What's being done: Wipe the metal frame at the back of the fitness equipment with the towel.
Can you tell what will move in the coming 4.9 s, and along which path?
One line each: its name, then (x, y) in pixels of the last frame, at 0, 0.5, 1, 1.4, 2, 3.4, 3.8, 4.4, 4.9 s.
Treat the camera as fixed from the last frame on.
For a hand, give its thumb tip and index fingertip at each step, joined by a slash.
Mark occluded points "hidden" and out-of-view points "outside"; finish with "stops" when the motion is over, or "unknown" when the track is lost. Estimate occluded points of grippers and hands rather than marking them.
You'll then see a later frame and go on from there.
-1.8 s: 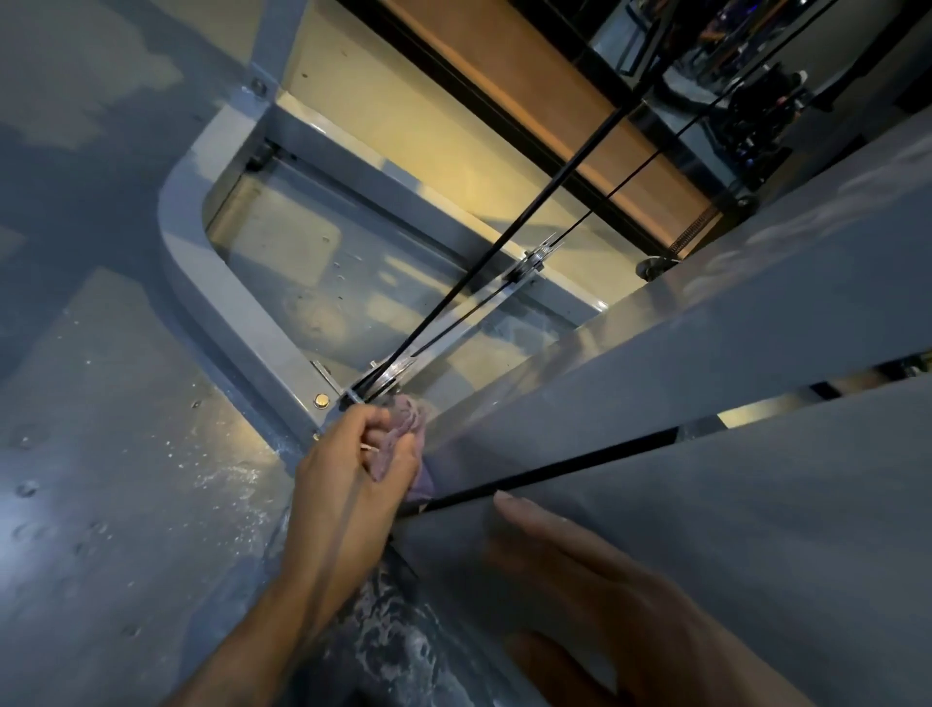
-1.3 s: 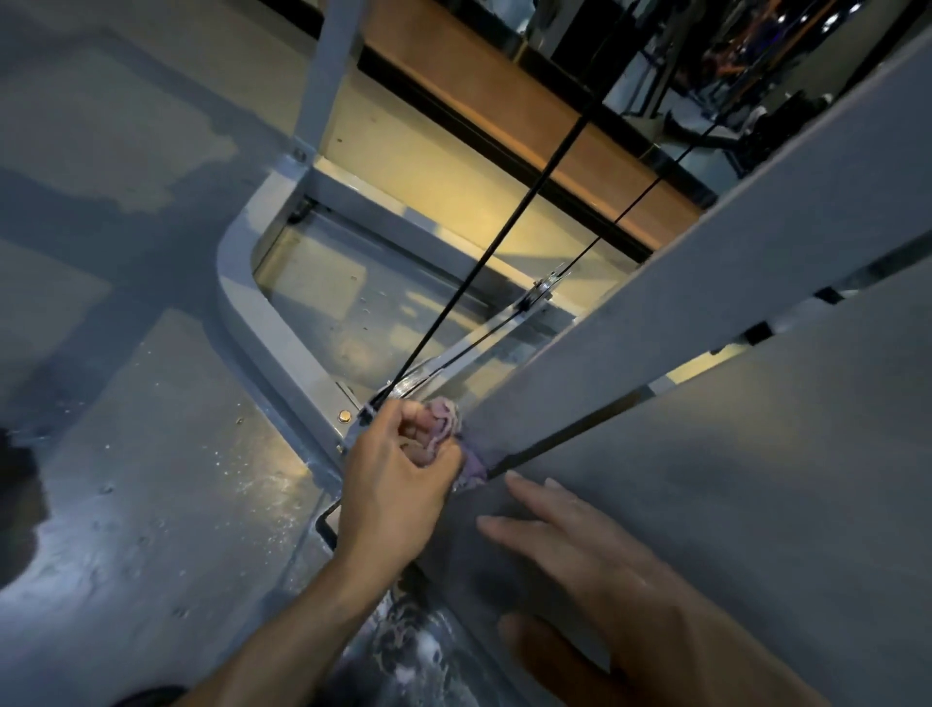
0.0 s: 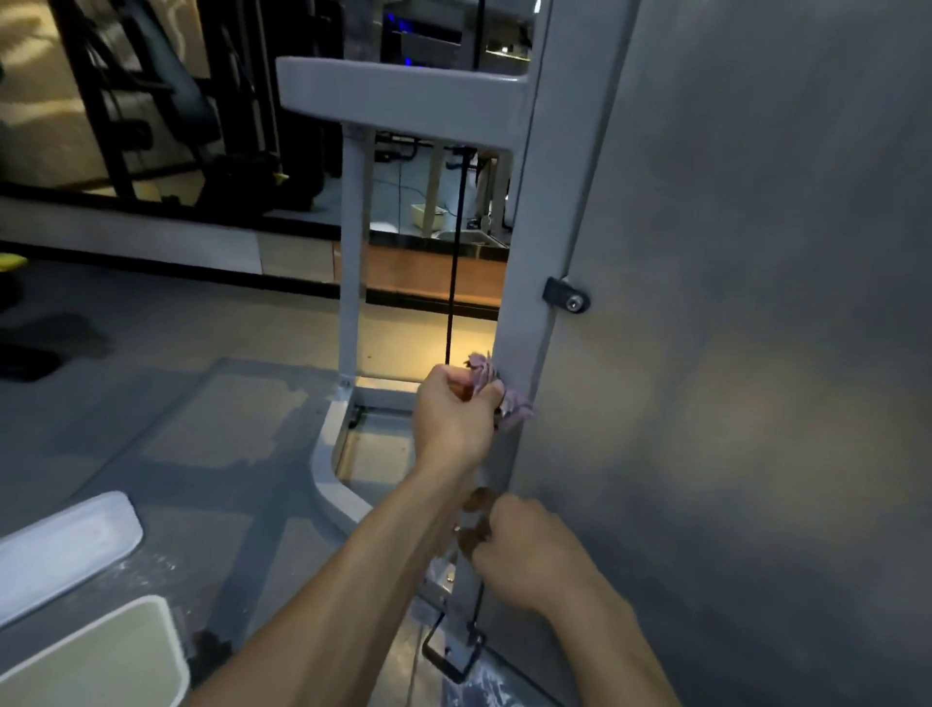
small purple towel: (492, 389) (497, 370) (498, 364) (497, 359) (560, 233) (561, 318) (563, 330) (589, 112) (575, 129)
left hand: (500, 383)/(484, 383) (501, 363)/(487, 360) (502, 351)/(488, 349) (501, 349)/(486, 347) (550, 255)/(559, 227) (556, 309)/(565, 305) (549, 357)/(573, 349) (564, 142)/(584, 105) (549, 159)/(568, 122)
right hand: (462, 532)/(464, 523) (496, 531)/(497, 524) (534, 462)/(527, 458) (527, 455)/(520, 460) (552, 427)/(537, 397) (528, 421)/(514, 412) (550, 423)/(535, 417) (536, 373)/(523, 353) (522, 392)/(510, 373)

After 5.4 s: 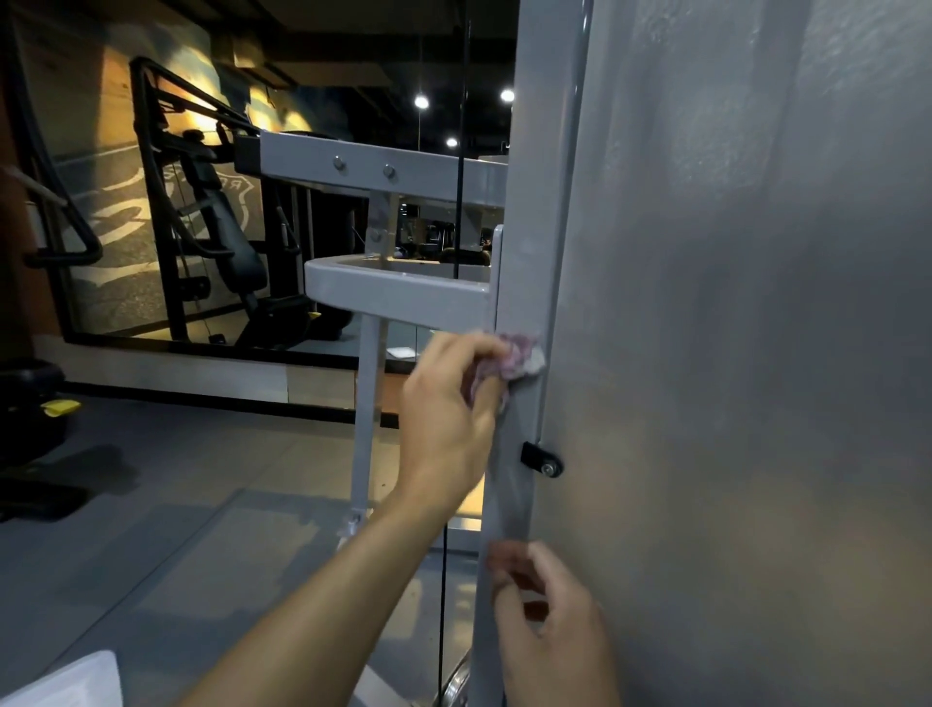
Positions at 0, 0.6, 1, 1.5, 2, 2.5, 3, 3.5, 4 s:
small purple towel: (510, 360) (531, 300) (498, 444) (518, 431) (462, 484) (482, 561) (487, 597) (485, 603) (466, 604)
left hand: (499, 375)/(510, 354) (508, 311)/(524, 288) (487, 451)/(499, 442) (501, 450)/(510, 426) (463, 476)/(461, 474) (479, 556)/(481, 552) (476, 595)/(491, 585) (482, 601)/(491, 588) (466, 598)/(473, 585)
right hand: (492, 583)/(474, 559) (527, 556)/(517, 510) (539, 573)/(526, 528) (509, 592)/(496, 552) (477, 654)/(453, 635) (462, 654)/(464, 648) (463, 656)/(458, 645) (483, 665)/(463, 647) (472, 653)/(464, 637)

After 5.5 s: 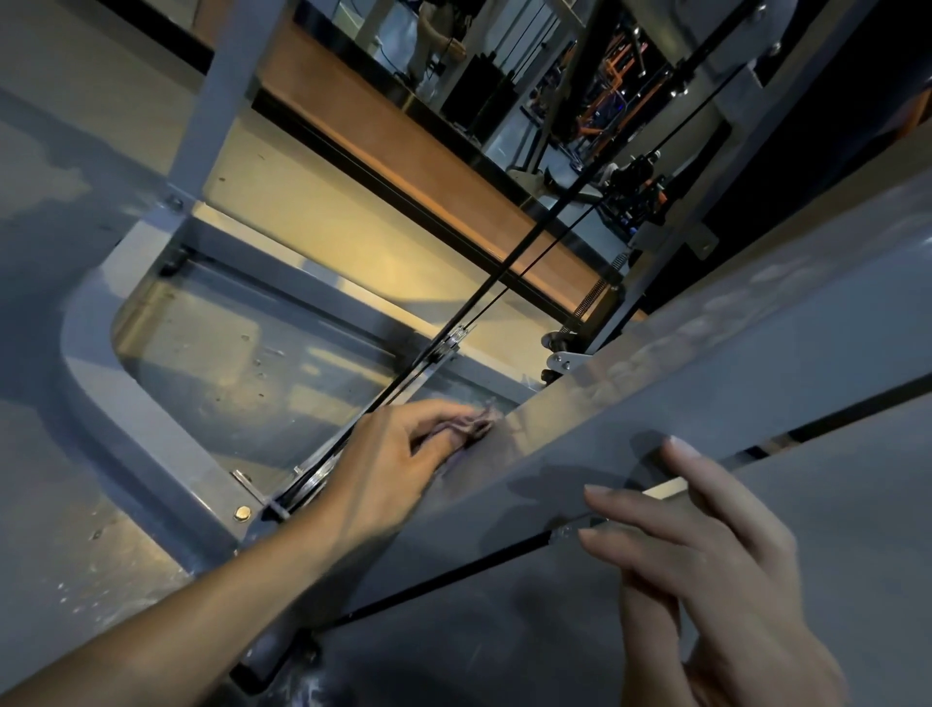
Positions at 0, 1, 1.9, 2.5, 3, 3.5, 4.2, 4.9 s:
small purple towel: (469, 429) (570, 408) (641, 344) (601, 349) (755, 337) (730, 271) (680, 294) (825, 220)
left hand: (457, 433)/(484, 411) (542, 414)/(572, 370) (607, 353)/(654, 303) (580, 351)/(616, 327) (713, 364)/(766, 294) (708, 289)/(755, 237) (660, 302)/(715, 267) (772, 243)/(830, 171)
right hand: (655, 542)/(576, 550) (680, 514)/(600, 534) (715, 507)/(616, 514) (856, 526)/(713, 536) outside outside outside outside

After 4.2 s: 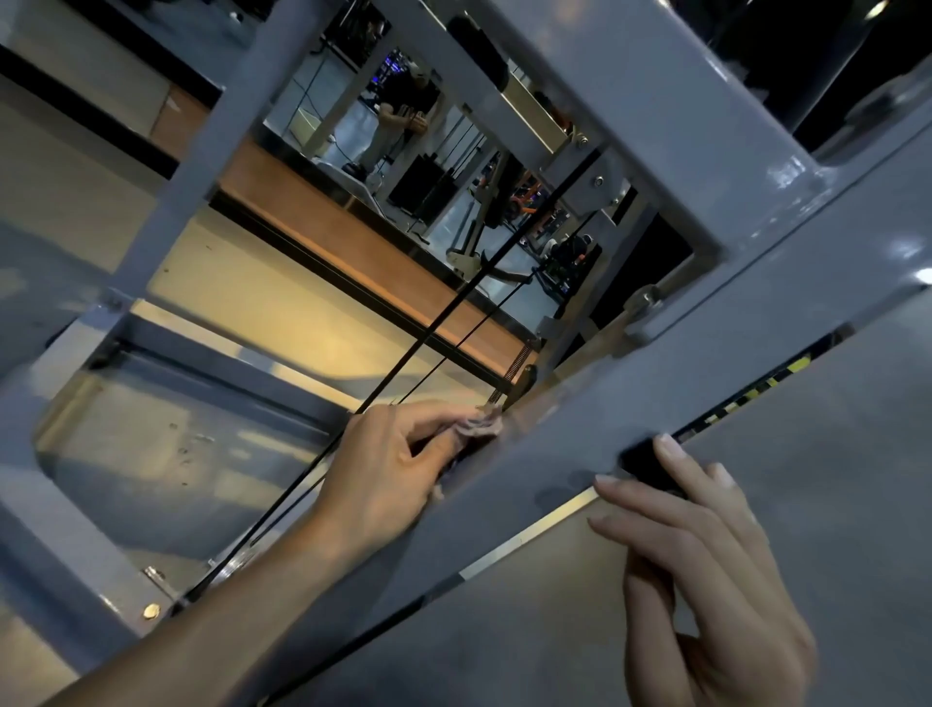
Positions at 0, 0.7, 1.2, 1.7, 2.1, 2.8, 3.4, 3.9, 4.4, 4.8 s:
small purple towel: (475, 429) (526, 398) (547, 390) (593, 379) (575, 372) (631, 274) (673, 272) (715, 293) (849, 420) (872, 310)
left hand: (465, 433)/(494, 412) (500, 411)/(527, 370) (530, 409)/(563, 367) (585, 402)/(627, 357) (552, 387)/(591, 352) (616, 268)/(650, 248) (655, 268)/(696, 232) (691, 248)/(779, 222) (852, 358)/(879, 315) (781, 487)/(829, 380)
right hand: (657, 538)/(589, 545) (640, 541)/(574, 542) (655, 548)/(578, 557) (638, 532)/(561, 548) (645, 534)/(569, 546) (641, 538)/(566, 546) (650, 552)/(583, 548) (652, 550)/(591, 555) outside/(823, 397) (863, 321)/(915, 295)

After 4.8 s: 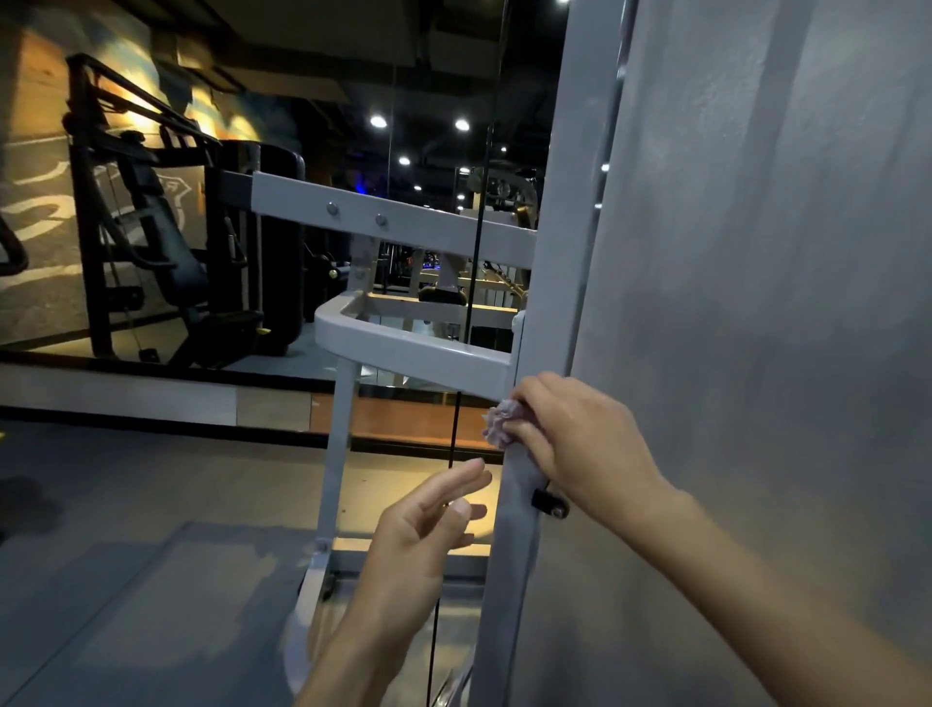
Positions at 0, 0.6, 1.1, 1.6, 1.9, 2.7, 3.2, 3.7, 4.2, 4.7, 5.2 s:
small purple towel: (504, 423) (510, 473) (545, 326) (518, 342) (462, 294) hidden hidden (422, 345) (519, 450) (720, 645) outside
left hand: (466, 499)/(477, 460) (489, 490)/(496, 447) (505, 497)/(505, 448) (510, 507)/(511, 459) (494, 490)/(499, 450) (443, 487)/(451, 451) (380, 472)/(390, 438) (403, 476)/(413, 440) (495, 478)/(482, 428) (703, 621)/(692, 605) (624, 592)/(601, 596)
right hand: (505, 426)/(515, 410) (532, 450)/(529, 459) (569, 305)/(574, 305) (545, 319)/(547, 323) (460, 282)/(472, 257) (452, 352)/(446, 328) (452, 372)/(447, 333) (438, 366)/(423, 338) (521, 409)/(506, 424) (697, 557)/(666, 606) outside

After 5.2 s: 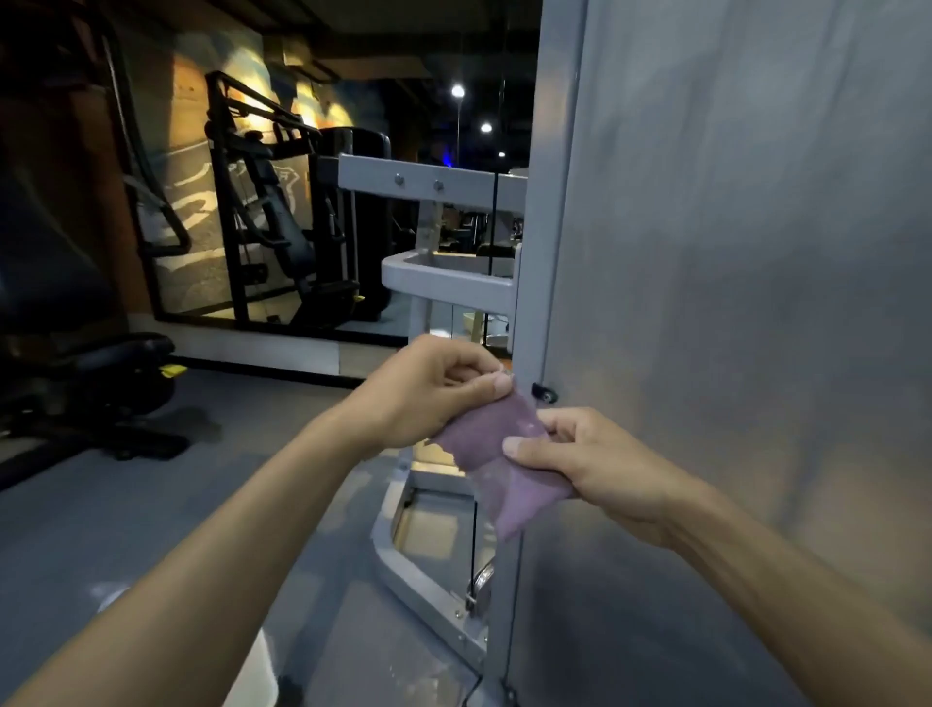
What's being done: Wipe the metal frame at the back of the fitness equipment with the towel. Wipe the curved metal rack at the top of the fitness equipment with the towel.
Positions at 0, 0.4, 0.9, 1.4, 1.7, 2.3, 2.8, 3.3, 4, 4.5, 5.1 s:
small purple towel: (502, 456) (445, 458) (396, 425) (367, 240) (411, 113) (450, 65) (388, 59) (421, 95) (422, 108) (443, 92) (515, 59)
left hand: (510, 379)/(507, 390) (430, 413)/(431, 407) (389, 432)/(393, 426) (366, 235)/(353, 227) (408, 62)/(388, 108) (421, 44)/(426, 66) (416, 52)/(410, 59) (369, 117)/(422, 157) (395, 117)/(408, 109) (417, 93)/(421, 116) (505, 38)/(512, 91)
right hand: (501, 444)/(499, 456) (457, 441)/(444, 446) (409, 407)/(385, 424) (381, 216)/(362, 271) (434, 116)/(409, 162) (500, 80)/(496, 77) (418, 42)/(416, 84) (448, 43)/(430, 72) (463, 100)/(450, 105) (467, 66)/(482, 95) (555, 61)/(545, 52)

